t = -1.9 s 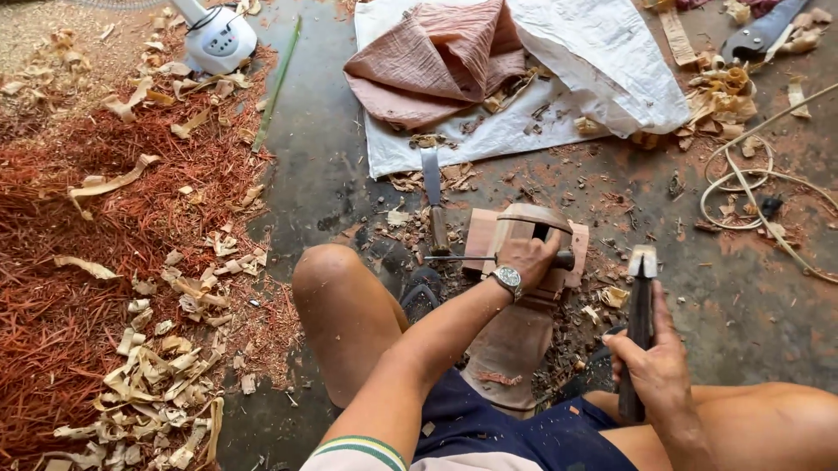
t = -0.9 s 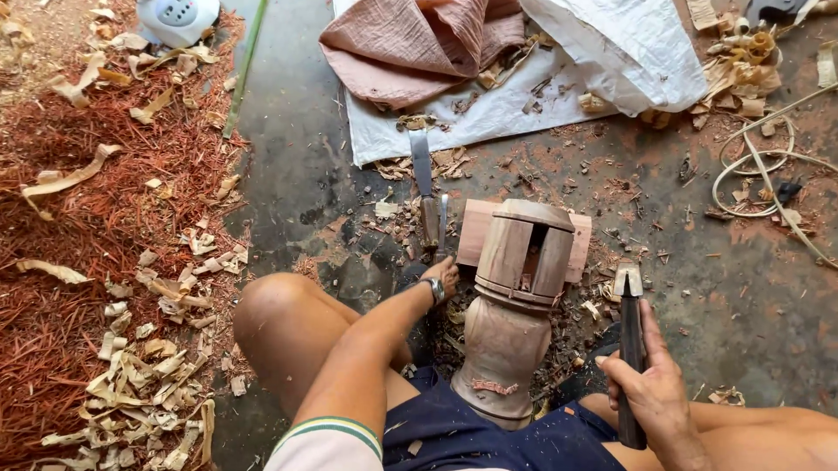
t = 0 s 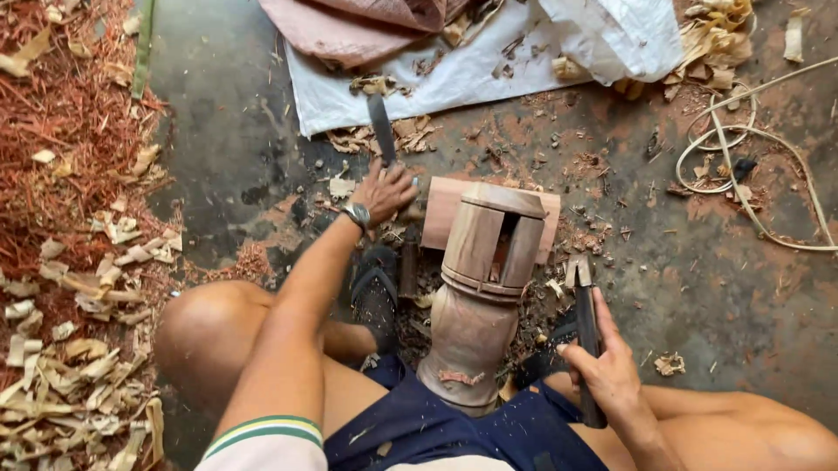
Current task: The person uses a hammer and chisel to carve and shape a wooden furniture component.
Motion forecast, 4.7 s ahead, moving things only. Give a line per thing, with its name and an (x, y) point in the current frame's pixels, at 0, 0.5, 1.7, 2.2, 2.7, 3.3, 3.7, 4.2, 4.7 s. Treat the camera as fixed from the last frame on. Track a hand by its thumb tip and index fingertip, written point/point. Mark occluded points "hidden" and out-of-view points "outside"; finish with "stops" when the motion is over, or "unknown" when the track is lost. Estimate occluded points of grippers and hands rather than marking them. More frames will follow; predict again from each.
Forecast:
claw hammer with dark handle: (587, 327) (582, 337) (609, 350) (629, 372) (569, 349) (603, 384) (577, 369) (601, 405) (621, 364)
wide chisel with frayed wooden handle: (390, 162) (429, 272) (476, 466) outside outside outside (527, 467) (494, 399) (468, 346)
left hand: (401, 196)/(413, 184) (486, 154)/(446, 111) (552, 278)/(529, 256) (556, 302)/(539, 268) (566, 308)/(551, 268) (564, 304)/(556, 263) (555, 299)/(549, 281) (556, 308)/(549, 277) (509, 221)/(504, 211)
right hand: (563, 344)/(600, 289) (556, 359)/(597, 290) (579, 384)/(633, 318) (623, 430)/(675, 368) (603, 416)/(590, 349) (634, 448)/(644, 400) (616, 445)/(615, 377) outside/(629, 428) (614, 422)/(634, 372)

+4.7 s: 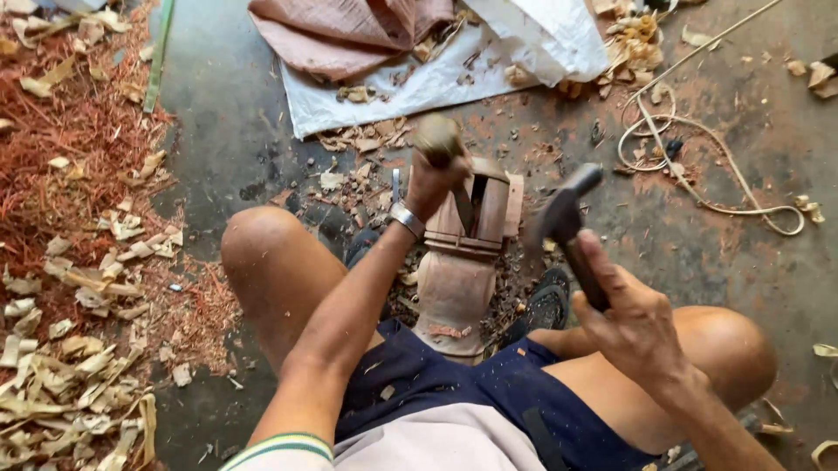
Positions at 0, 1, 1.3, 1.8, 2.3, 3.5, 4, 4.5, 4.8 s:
claw hammer with dark handle: (574, 246) (544, 240) (616, 238) (593, 254) (609, 258) (542, 221) (549, 253) (607, 261) (606, 246)
wide chisel with frayed wooden handle: (448, 164) (493, 205) (509, 212) (440, 167) (487, 153) hidden (493, 225) (484, 166) (496, 176)
left hand: (478, 166)/(473, 161) (525, 218)/(510, 196) (534, 222)/(522, 196) (487, 170)/(479, 162) (524, 153)/(509, 145) (527, 194)/(517, 174) (520, 217)/(514, 198) (517, 168)/(504, 159) (527, 181)/(513, 156)
right hand: (578, 306)/(581, 239) (573, 290)/(583, 219) (580, 301)/(582, 232) (587, 311)/(603, 239) (596, 320)/(632, 238) (576, 280)/(557, 206) (568, 305)/(570, 235) (591, 316)/(633, 237) (592, 313)/(640, 224)

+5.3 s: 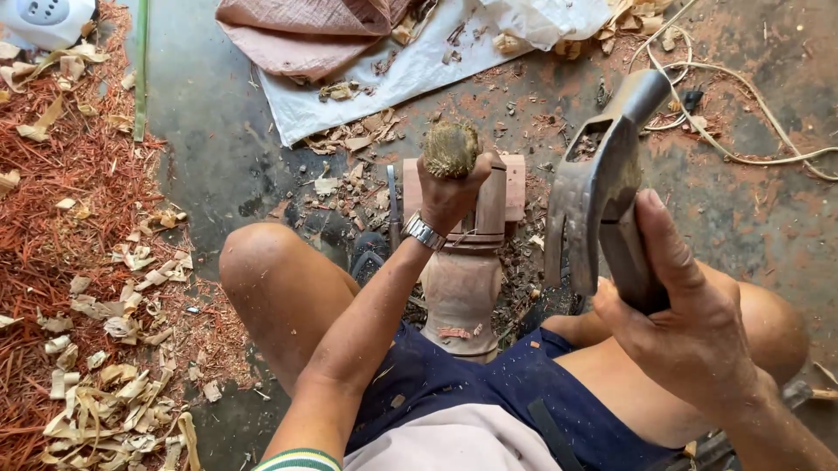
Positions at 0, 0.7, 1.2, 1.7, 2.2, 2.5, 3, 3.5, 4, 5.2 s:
claw hammer with dark handle: (621, 220) (536, 185) (523, 192) (681, 205) (635, 212) (629, 220) (614, 223) (598, 223) (593, 222) (588, 205)
wide chisel with frayed wooden handle: (452, 160) (474, 142) (485, 118) (495, 96) (459, 84) (325, 171) (334, 173) (332, 182) stops
narrow chisel with dark wooden handle: (394, 220) (394, 220) (394, 220) (394, 220) (394, 220) (394, 220) (394, 220) (399, 220) (426, 226) (457, 90)
left hand: (485, 162)/(487, 162) (502, 163)/(481, 136) (497, 148)/(488, 141) (459, 150)/(431, 107) (466, 138)/(457, 107) (384, 194)/(380, 182) (367, 220)/(369, 215) (408, 268)/(408, 265) (418, 247)/(428, 234) (499, 93)/(482, 80)
right hand: (606, 290)/(657, 196) (563, 250)/(555, 171) (560, 233)/(549, 152) (639, 231)/(703, 154) (608, 236)/(647, 166) (603, 238)/(639, 174) (592, 246)/(622, 191) (576, 244)/(604, 184) (568, 247)/(599, 182) (567, 233)/(596, 156)

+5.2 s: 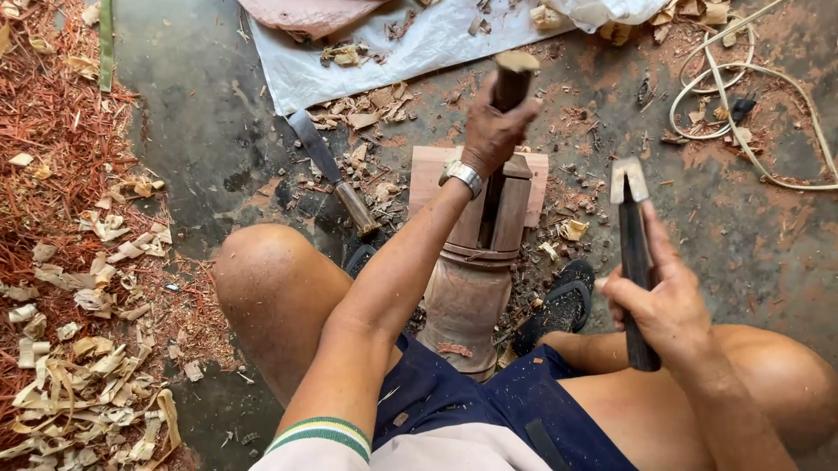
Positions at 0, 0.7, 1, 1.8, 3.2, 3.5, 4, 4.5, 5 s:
claw hammer with dark handle: (634, 255) (605, 65) (557, 125) (660, 94) (637, 188) (664, 92) (619, 45) (583, 169) (614, 252)
narrow chisel with dark wooden handle: (505, 105) (501, 120) (498, 126) (498, 105) (490, 102) (498, 114) (507, 116) (486, 129) (498, 144)
left hand: (546, 99)/(526, 78) (530, 121)/(513, 117) (531, 122)/(510, 122) (542, 99)/(518, 105) (527, 96)/(514, 104) (538, 107)/(517, 110) (536, 114)/(512, 117) (510, 127)/(502, 136) (526, 161)/(518, 149)
right hand: (605, 283)/(651, 198) (590, 118)/(593, 13) (557, 166)/(547, 79) (631, 164)/(670, 22) (615, 233)/(647, 132) (627, 153)/(670, 11) (586, 91)/(577, 24) (574, 222)/(576, 124) (590, 296)/(632, 211)

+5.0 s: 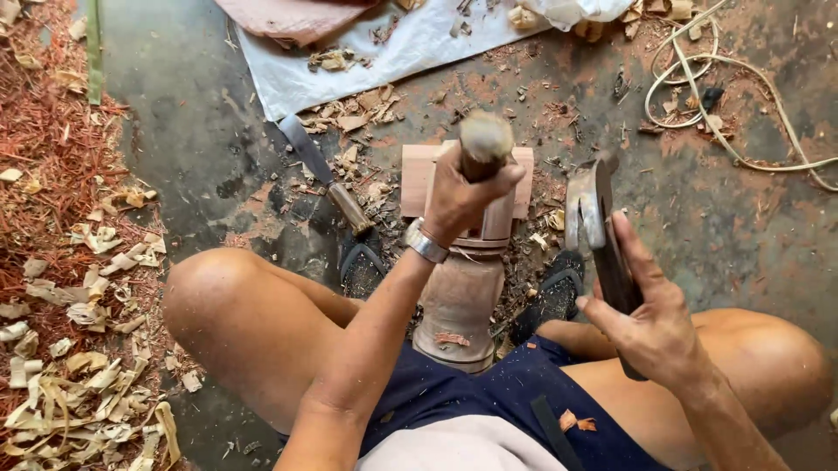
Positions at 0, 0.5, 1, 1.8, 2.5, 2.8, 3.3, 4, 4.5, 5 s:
claw hammer with dark handle: (608, 259) (624, 303) (529, 284) (695, 338) (629, 307) (599, 353) (530, 385) (512, 426) (508, 351) (497, 407)
narrow chisel with dark wooden handle: (482, 157) (490, 248) (484, 226) (501, 245) (552, 147) (496, 274) (487, 273) (479, 271) (481, 253) (482, 282)
left hand: (512, 171)/(504, 158) (522, 239)/(509, 229) (508, 228)/(508, 207) (527, 257)/(517, 231) (576, 187)/(539, 120) (496, 335)/(509, 328) (481, 335)/(497, 328) (470, 323)/(494, 317) (471, 304)/(500, 299) (468, 337)/(498, 333)
right hand: (586, 304)/(624, 217) (601, 353)/(663, 291) (566, 320)/(551, 288) (621, 355)/(702, 306) (596, 340)/(627, 323) (575, 372)/(600, 359) (534, 409)/(552, 385) (536, 392)/(538, 385) (531, 369)/(535, 359) (527, 414)/(527, 398)

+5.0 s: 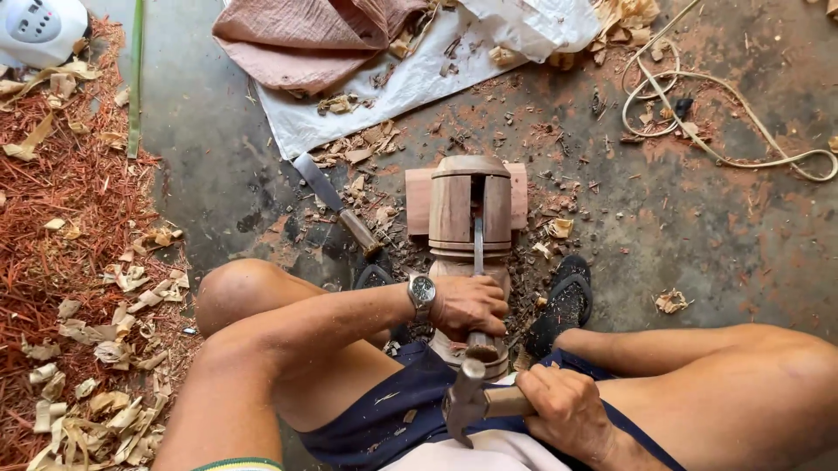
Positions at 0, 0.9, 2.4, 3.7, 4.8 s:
claw hammer with dark handle: (500, 402) (514, 388) (517, 329) (513, 389) (495, 372)
narrow chisel with dark wooden handle: (479, 285) (478, 278) (479, 258) (479, 270) (481, 261)
left hand: (470, 341)/(498, 334) (472, 335)/(496, 326) (473, 303)/(490, 297) (483, 304)/(498, 306) (475, 287)/(497, 283)
right hand: (531, 409)/(529, 388) (535, 381)/(536, 370) (541, 342)/(544, 332) (538, 393)/(537, 372) (515, 374)/(515, 364)

